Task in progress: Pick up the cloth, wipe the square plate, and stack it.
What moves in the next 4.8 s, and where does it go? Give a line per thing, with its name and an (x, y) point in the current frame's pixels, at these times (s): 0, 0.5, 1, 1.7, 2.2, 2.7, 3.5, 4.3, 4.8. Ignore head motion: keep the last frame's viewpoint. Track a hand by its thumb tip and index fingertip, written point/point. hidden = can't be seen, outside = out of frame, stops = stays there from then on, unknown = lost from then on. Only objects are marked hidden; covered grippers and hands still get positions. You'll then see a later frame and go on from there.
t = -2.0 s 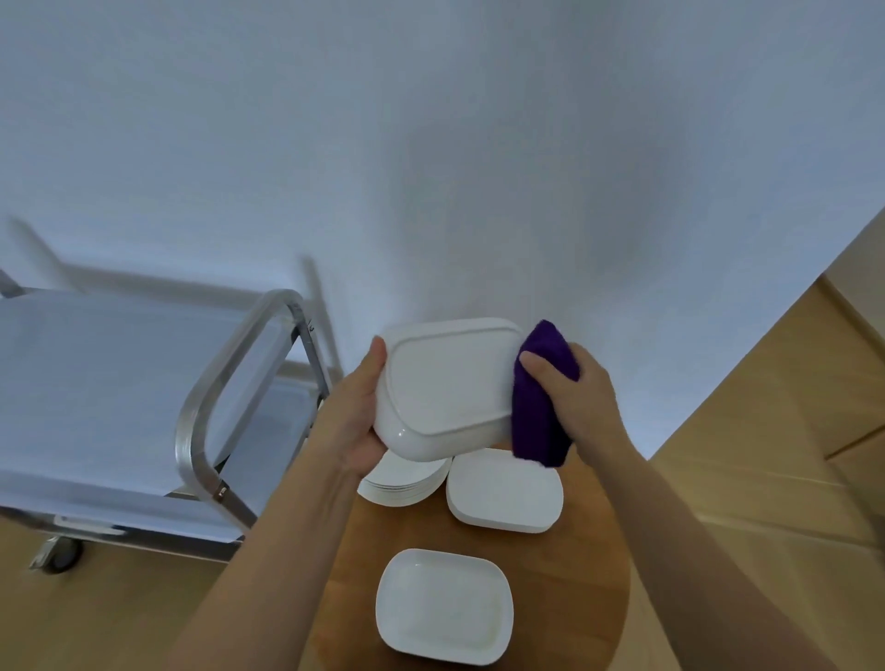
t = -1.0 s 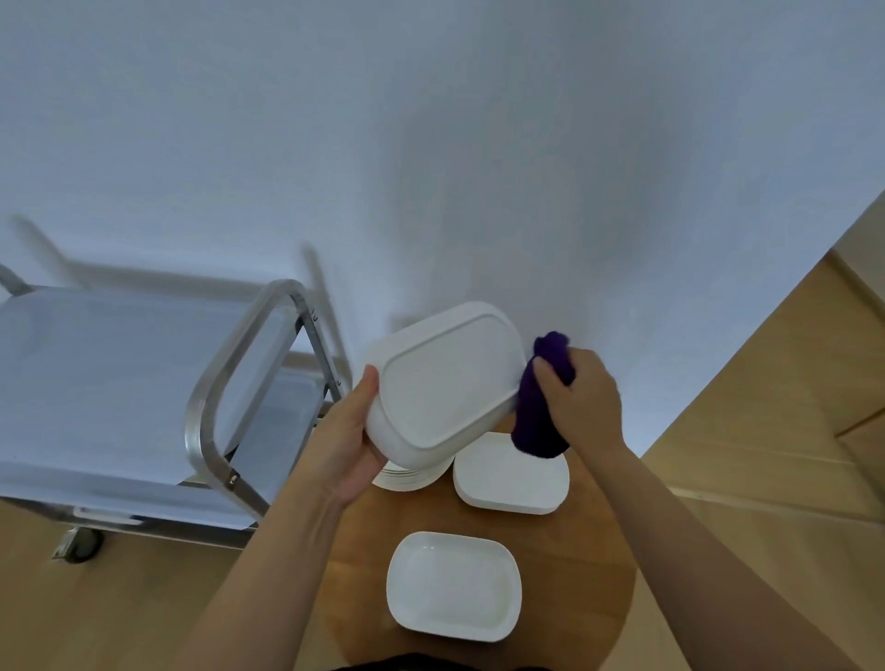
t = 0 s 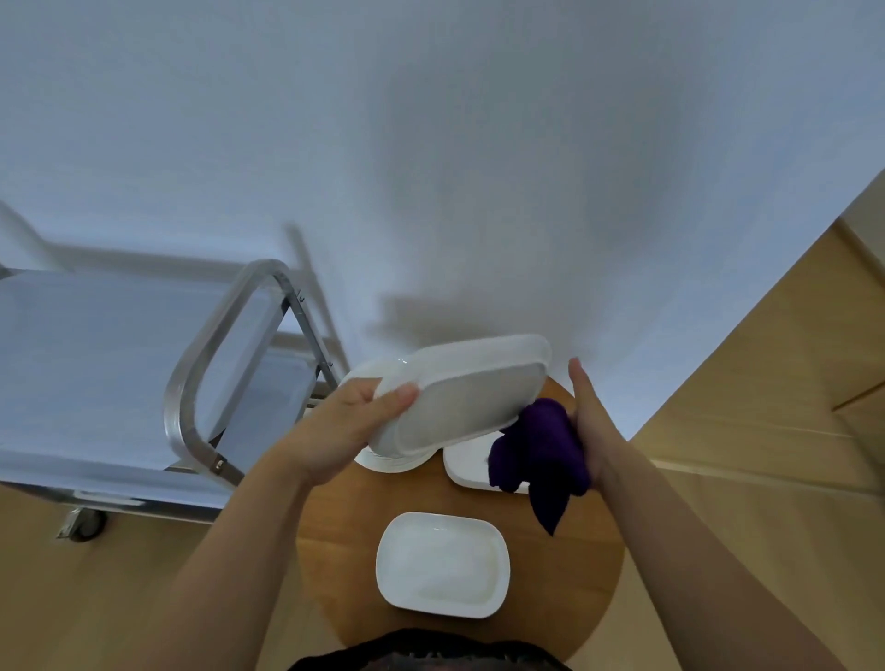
purple cloth: (542, 458) (574, 467) (603, 495) (574, 483) (567, 510) (549, 516) (493, 556) (472, 462) (495, 558)
white rectangular plate: (462, 393) (496, 410) (491, 436) (508, 441) (503, 448) stops
left hand: (424, 383)/(434, 412) (419, 362)/(405, 313) (422, 427)/(429, 430) (462, 464)/(459, 455) (451, 463)/(438, 443) (416, 519)/(400, 504) (381, 544)/(375, 547) (379, 541)/(375, 540) (375, 547)/(371, 548)
right hand: (559, 356)/(512, 417) (568, 406)/(554, 423) (568, 444)/(565, 447) (564, 451)/(570, 453) (552, 476)/(558, 477) (546, 476)/(549, 483) (496, 518)/(501, 522) (457, 485)/(455, 462) (478, 557)/(492, 530)

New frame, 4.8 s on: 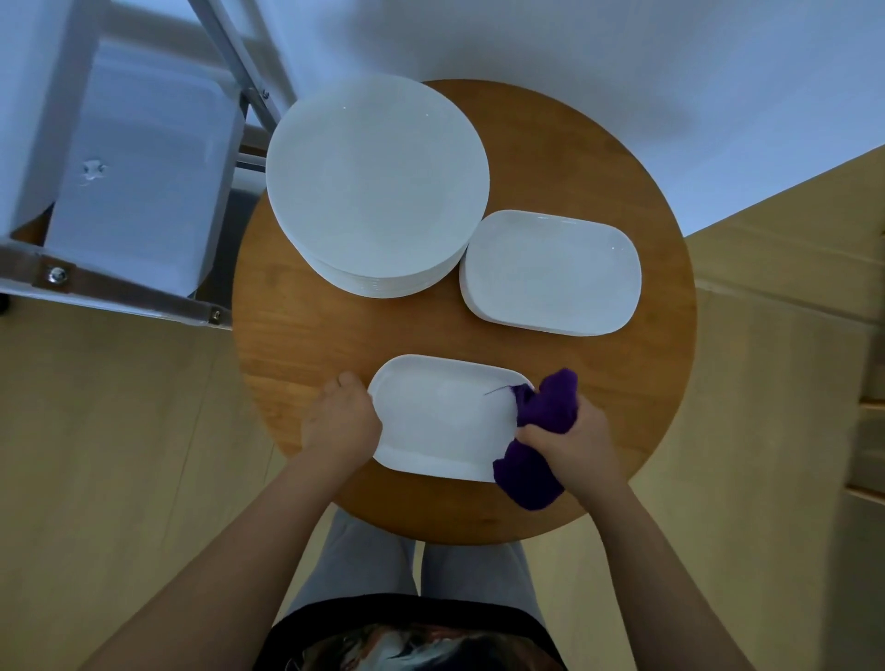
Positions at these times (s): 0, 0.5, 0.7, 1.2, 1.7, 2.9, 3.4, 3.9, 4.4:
purple cloth: (536, 436) (532, 446) (536, 444) (526, 437) (422, 401) (615, 340) (508, 470) (836, 240) (555, 433)
white rectangular plate: (454, 418) (452, 423) (451, 422) (453, 426) (492, 436) (553, 340) (567, 325) (563, 304) (615, 328)
left hand: (357, 395)/(352, 393) (381, 408)/(357, 412) (380, 403)/(363, 405) (369, 365)/(398, 387) (371, 384)/(412, 389) (305, 268)/(393, 268) (321, 207)/(418, 269) (332, 203)/(433, 257) (353, 221)/(452, 279)
right hand: (509, 430)/(536, 400) (509, 438)/(537, 418) (516, 435)/(547, 414) (500, 424)/(563, 388) (368, 452)/(352, 393) (607, 319)/(662, 285) (518, 395)/(536, 407) (568, 381)/(621, 299) (486, 568)/(502, 285)

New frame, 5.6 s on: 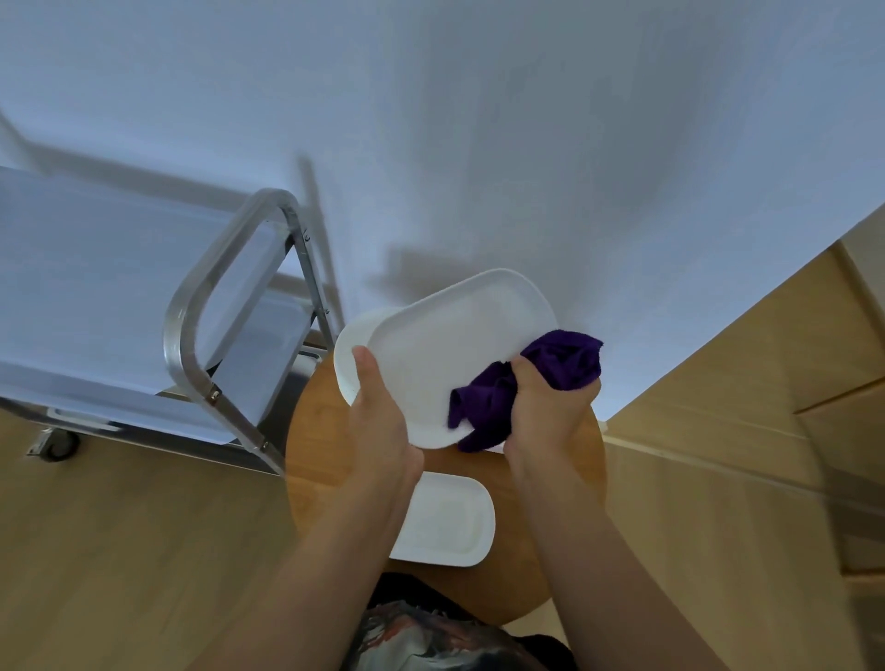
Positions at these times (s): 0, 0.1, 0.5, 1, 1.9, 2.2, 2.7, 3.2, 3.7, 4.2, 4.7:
purple cloth: (520, 383) (511, 388) (520, 354) (514, 377) (517, 333) (443, 337) (447, 373) (527, 396) (451, 314) (540, 314) (487, 343)
white rectangular plate: (459, 358) (462, 358) (454, 367) (441, 301) (450, 329) (473, 341) (451, 321) (449, 316) (426, 381) (427, 323) (446, 290)
left hand: (358, 345)/(381, 354) (361, 342)/(390, 360) (416, 321)/(440, 333) (389, 291)/(437, 297) (355, 286)/(398, 279) (378, 289)/(428, 300) (372, 254)/(405, 273) (415, 331)/(425, 316) (433, 377)/(450, 338) (404, 355)/(417, 305) (384, 264)/(416, 273)
right hand: (510, 357)/(569, 351) (501, 365)/(559, 358) (495, 342)/(549, 296) (486, 367)/(537, 344) (493, 339)/(523, 301) (403, 353)/(413, 300) (433, 405)/(454, 342) (488, 357)/(493, 326) (421, 349)/(418, 268) (493, 281)/(536, 234) (443, 345)/(494, 298)

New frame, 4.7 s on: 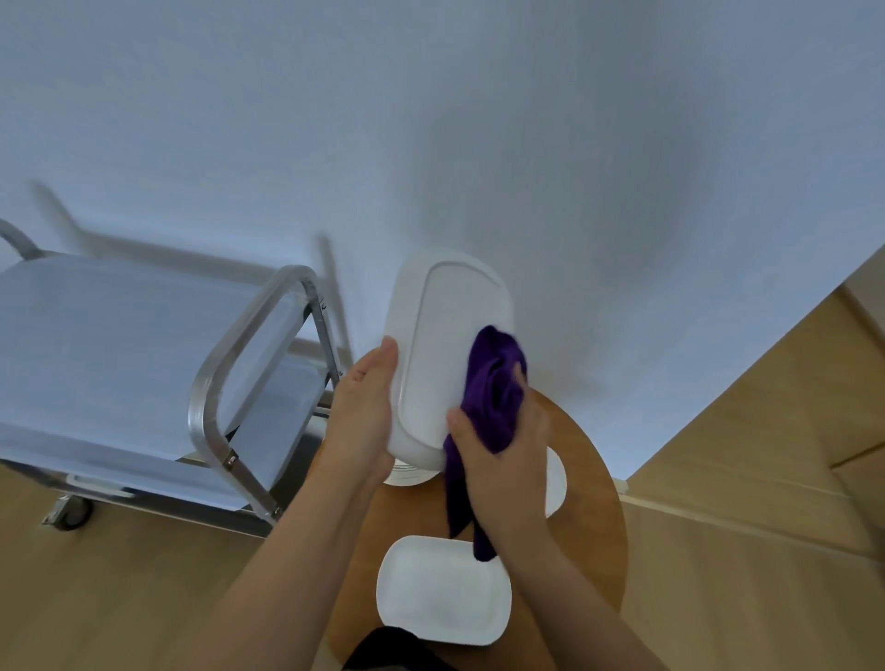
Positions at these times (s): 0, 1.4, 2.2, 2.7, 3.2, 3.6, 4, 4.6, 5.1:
purple cloth: (488, 408) (495, 438) (518, 503) (620, 515) (595, 517) (581, 501) (574, 494) (584, 511) (498, 568)
white rectangular plate: (448, 360) (447, 367) (475, 433) (517, 468) (524, 480) (517, 467) (514, 465) (507, 468) (507, 468)
left hand: (392, 338)/(421, 346) (390, 369)/(426, 356) (416, 364)/(434, 398) (461, 453)/(464, 458) (470, 460)/(472, 463) (467, 469)/(449, 454) (484, 485)/(450, 455) (416, 527)/(393, 509) (395, 555)/(400, 574)
right hand: (447, 411)/(493, 366) (477, 434)/(507, 394) (504, 529)/(497, 466) (593, 469)/(602, 465) (586, 488)/(581, 494) (569, 473)/(567, 476) (567, 464)/(569, 465) (578, 494)/(584, 493) (499, 545)/(504, 547)

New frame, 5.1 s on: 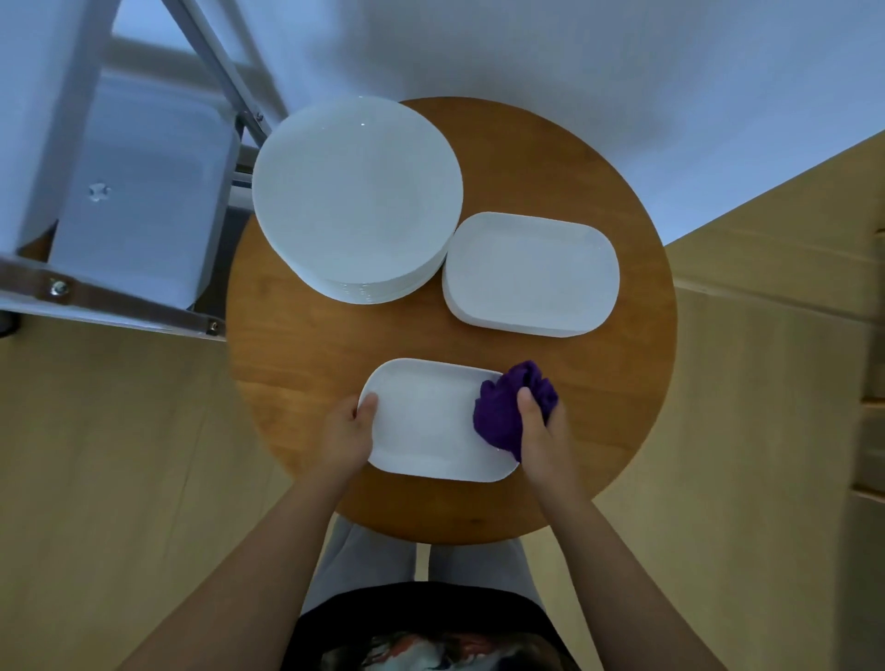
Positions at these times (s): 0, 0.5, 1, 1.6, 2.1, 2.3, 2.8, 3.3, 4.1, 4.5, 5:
purple cloth: (512, 408) (492, 404) (496, 406) (513, 417) (475, 346) (436, 324) (455, 352) (678, 266) (481, 95) outside (866, 85)
white rectangular plate: (444, 421) (442, 424) (443, 422) (453, 428) (477, 396) (505, 363) (530, 308) (542, 252) (568, 305) (572, 208) (647, 147)
left hand: (372, 391)/(381, 412) (368, 399)/(352, 400) (368, 390)/(362, 386) (389, 372)/(409, 384) (381, 335)/(424, 345) (384, 309)/(429, 326) (330, 201)/(402, 256) (284, 15)/(401, 132) (219, 8)/(344, 122) unknown
right hand: (516, 383)/(519, 379) (488, 391)/(511, 374) (501, 392)/(516, 380) (523, 382)/(542, 392) (441, 334)/(495, 300) (383, 350)/(410, 307) (410, 442)/(383, 333) (667, 352)/(622, 259) (467, 219)/outside (779, 28)/outside (763, 184)/outside

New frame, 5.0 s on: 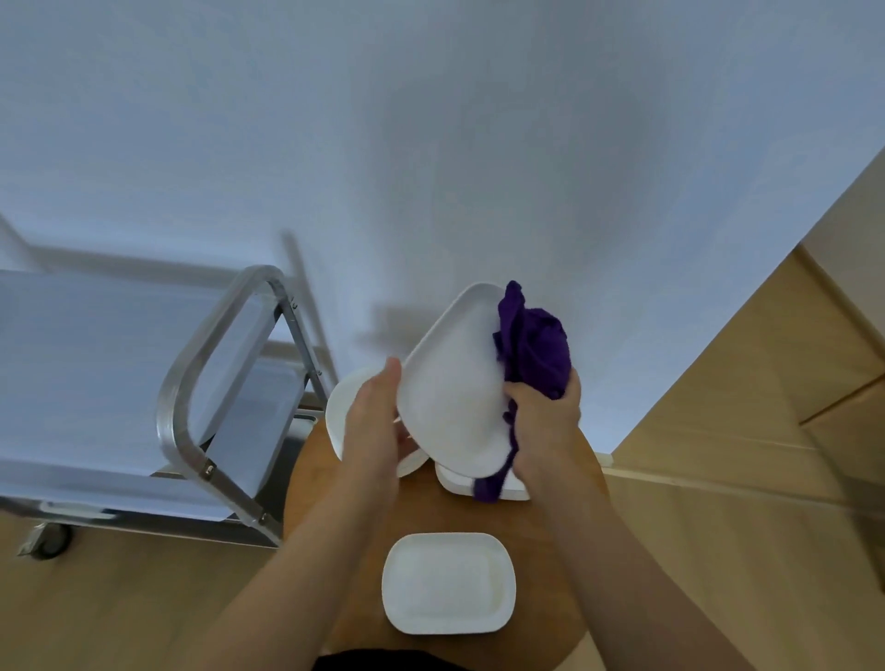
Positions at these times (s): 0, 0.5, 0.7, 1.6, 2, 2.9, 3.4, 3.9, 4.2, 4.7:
purple cloth: (528, 362) (479, 336) (482, 343) (530, 322) (507, 339) (511, 370) (576, 378) (413, 380) (477, 320) (440, 379)
white rectangular plate: (466, 380) (450, 376) (422, 344) (458, 357) (485, 373) (454, 359) (427, 361) (453, 396) (435, 388) (441, 347)
left hand: (396, 350)/(414, 366) (399, 346)/(412, 357) (384, 342)/(397, 341) (374, 332)/(393, 349) (388, 335)/(424, 344) (338, 293)/(402, 330) (371, 337)/(393, 340) (397, 356)/(409, 353) (346, 328)/(393, 337) (357, 327)/(407, 343)
right hand: (507, 387)/(550, 352) (481, 360)/(513, 313) (484, 367)/(535, 330) (523, 352)/(578, 321) (468, 343)/(518, 275) (453, 387)/(495, 331) (543, 363)/(588, 336) (375, 427)/(392, 328) (452, 333)/(463, 285) (406, 410)/(430, 352)

